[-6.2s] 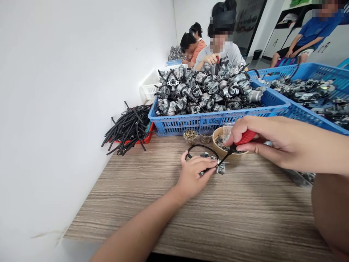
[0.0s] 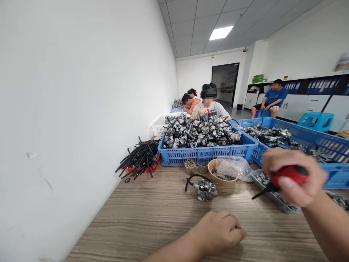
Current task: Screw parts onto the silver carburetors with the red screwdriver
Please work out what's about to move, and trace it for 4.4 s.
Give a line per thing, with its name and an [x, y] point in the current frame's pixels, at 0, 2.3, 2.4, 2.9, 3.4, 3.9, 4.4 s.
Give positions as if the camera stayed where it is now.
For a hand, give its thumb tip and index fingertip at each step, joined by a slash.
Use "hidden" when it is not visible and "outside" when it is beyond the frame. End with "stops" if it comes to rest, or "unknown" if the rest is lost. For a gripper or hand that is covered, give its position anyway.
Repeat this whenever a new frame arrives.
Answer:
red-handled screwdriver: [284, 180] hidden [250, 220] [246, 216] [244, 213] [242, 211] [244, 206]
left hand: [243, 239]/[237, 236] [246, 243]/[244, 235] [242, 233]/[241, 227] [232, 217]/[235, 212] [231, 217]/[232, 210] [228, 219]/[230, 213] [238, 241]/[238, 233]
right hand: [273, 176]/[273, 174] [251, 214]/[241, 212] [245, 215]/[241, 216] [236, 214]/[238, 214] [237, 211]/[235, 211] [239, 209]/[232, 209] [238, 205]/[232, 203]

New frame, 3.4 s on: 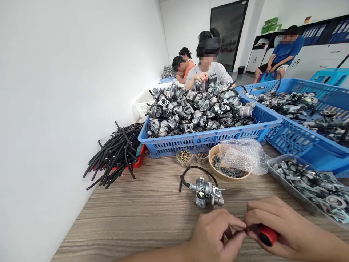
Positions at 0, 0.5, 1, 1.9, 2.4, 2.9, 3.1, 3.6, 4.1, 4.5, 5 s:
red-handled screwdriver: [265, 234] [261, 230] [262, 217] [254, 213] [254, 213] [254, 213] [255, 214] [261, 221] [261, 215] [258, 214] [255, 214]
left hand: [244, 237]/[246, 228] [239, 235]/[242, 229] [250, 259]/[251, 248] outside [242, 257]/[226, 195] [239, 250]/[228, 198] [239, 251]/[235, 205] [240, 253]/[242, 211] [240, 255]/[241, 209] [242, 256]/[243, 216] [247, 259]/[250, 233]
right hand: [252, 228]/[250, 228] [256, 225]/[246, 226] [251, 214]/[244, 212] [243, 212]/[241, 215] [244, 213]/[244, 216] [245, 213]/[245, 216] [245, 214]/[244, 216] [254, 218]/[246, 217] [249, 211]/[246, 211] [248, 212]/[243, 212] [247, 214]/[243, 215]

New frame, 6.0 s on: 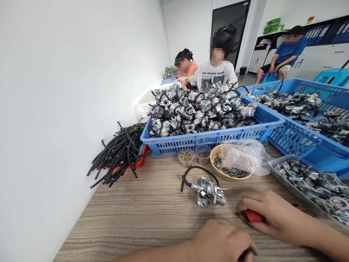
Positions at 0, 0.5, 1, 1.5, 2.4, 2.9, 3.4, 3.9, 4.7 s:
red-handled screwdriver: [256, 216] [256, 216] [256, 216] [256, 216] [253, 212] [254, 215] [256, 218] [258, 219] [256, 206]
left hand: [253, 261]/[254, 253] outside/[253, 254] [251, 261]/[252, 254] outside/[252, 253] outside/[250, 254] [229, 225]/[235, 218] [231, 220]/[232, 212] [229, 222]/[228, 209] [216, 204]/[214, 186]
right hand: [250, 216]/[244, 217] [250, 216]/[245, 217] [249, 216]/[245, 217] [249, 216]/[245, 217] [249, 215]/[244, 213] [243, 217]/[241, 214] [242, 222]/[241, 220] [243, 220]/[240, 221] [244, 202]/[241, 202]

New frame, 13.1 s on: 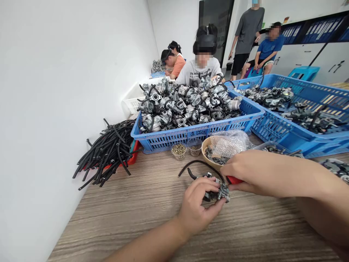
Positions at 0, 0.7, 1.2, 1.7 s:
red-handled screwdriver: [236, 180] [235, 197] [237, 202] [231, 193]
silver carburetor with black hose: [214, 189] [210, 188] [209, 190] [206, 187]
left hand: [225, 201]/[220, 193] [218, 200]/[221, 198] [224, 207]/[225, 206] [213, 200]/[217, 204]
right hand: [232, 184]/[237, 185] [231, 199]/[235, 200] [235, 201]/[232, 206] [226, 201]/[228, 198]

